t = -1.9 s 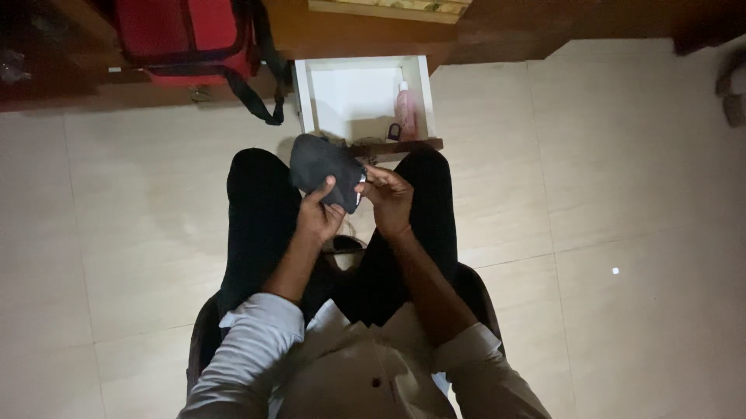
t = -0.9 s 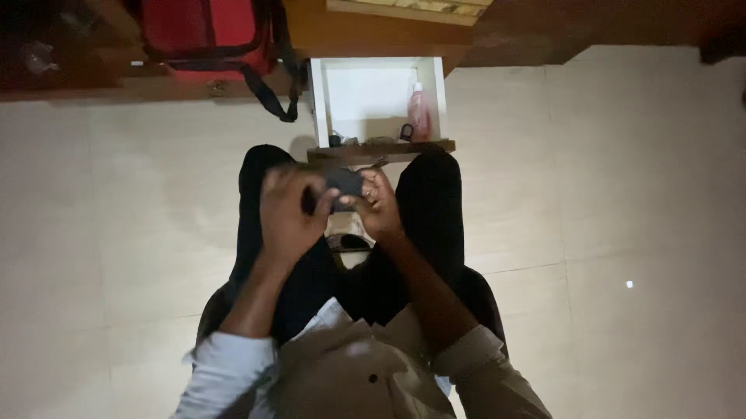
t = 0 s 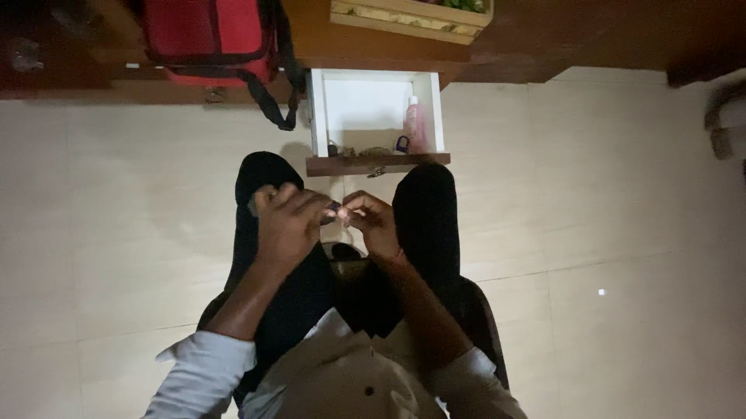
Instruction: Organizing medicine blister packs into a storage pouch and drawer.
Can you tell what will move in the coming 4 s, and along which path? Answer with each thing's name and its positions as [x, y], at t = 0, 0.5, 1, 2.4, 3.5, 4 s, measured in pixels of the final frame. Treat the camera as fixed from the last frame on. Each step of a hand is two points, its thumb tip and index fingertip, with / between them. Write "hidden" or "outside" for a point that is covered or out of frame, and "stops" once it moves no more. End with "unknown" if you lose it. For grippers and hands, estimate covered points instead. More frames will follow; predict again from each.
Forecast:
small black zip pouch: [305, 209] [309, 211] [322, 208] [365, 142] [355, 144] [363, 139]
left hand: [322, 209]/[327, 206] [314, 205]/[322, 201] [331, 225]/[339, 214] [312, 197]/[314, 177] [316, 199]/[315, 183] [316, 206]/[317, 188]
right hand: [341, 213]/[345, 216] [340, 213]/[332, 210] [337, 224]/[343, 190] [395, 152]/[385, 136] [364, 153]/[368, 133] [362, 153]/[377, 134]

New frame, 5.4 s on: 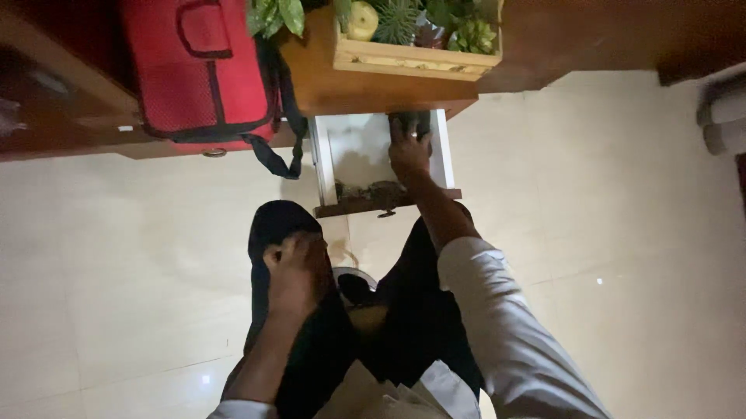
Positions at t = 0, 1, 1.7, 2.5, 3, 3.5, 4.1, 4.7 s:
small black zip pouch: [409, 128] [415, 146] stops
red bag with black strap: [204, 64] [204, 64] [204, 64] [192, 81] [191, 140] [266, 190] [338, 233] [312, 214]
left hand: [320, 269]/[323, 243] [354, 185]/[362, 158] [251, 135]/[238, 141] [197, 120]/[210, 109] [176, 209]/[181, 165] [231, 264]/[239, 215] [318, 258]/[282, 219] [304, 252]/[293, 227]
right hand: [391, 148]/[394, 126] [389, 166]/[389, 150] [376, 196]/[376, 178] [364, 204]/[362, 195] [366, 208]/[364, 195] [363, 220]/[354, 206] [420, 238]/[389, 193] [329, 368]/[313, 357]

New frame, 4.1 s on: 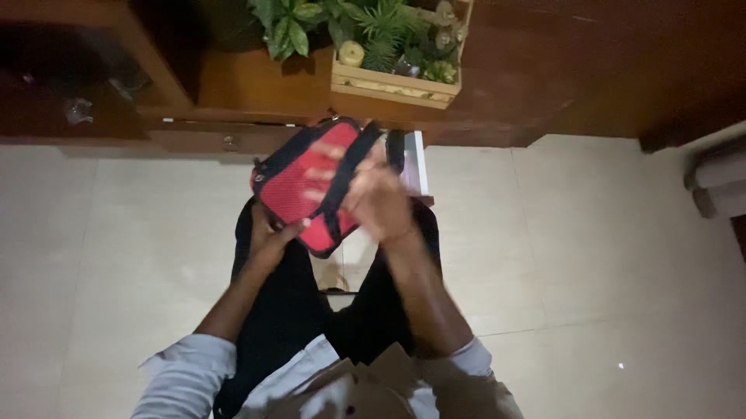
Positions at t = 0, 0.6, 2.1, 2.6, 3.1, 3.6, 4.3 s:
red bag with black strap: [315, 184] [293, 160] [327, 177] [332, 186] [342, 194] [332, 174] [326, 162]
left hand: [301, 220]/[275, 189] [288, 210]/[282, 193] [320, 226]/[295, 201] [319, 232]/[291, 190] [321, 228]/[302, 201] [340, 211]/[339, 188] [343, 199]/[341, 186]
right hand: [366, 160]/[347, 133] [288, 259]/[274, 241] [348, 180]/[370, 182] [360, 198]/[365, 171] [354, 209]/[374, 182] [344, 197]/[368, 174] [348, 198]/[370, 175]

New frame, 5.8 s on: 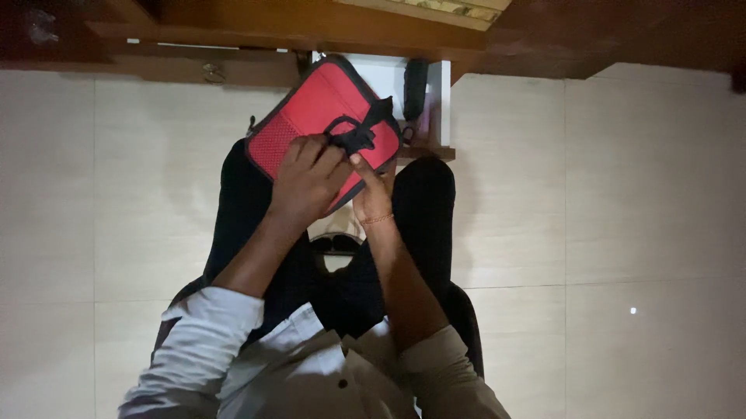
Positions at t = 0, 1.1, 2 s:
left hand: [341, 175]/[344, 160] [339, 171]/[326, 147] [328, 169]/[330, 147]

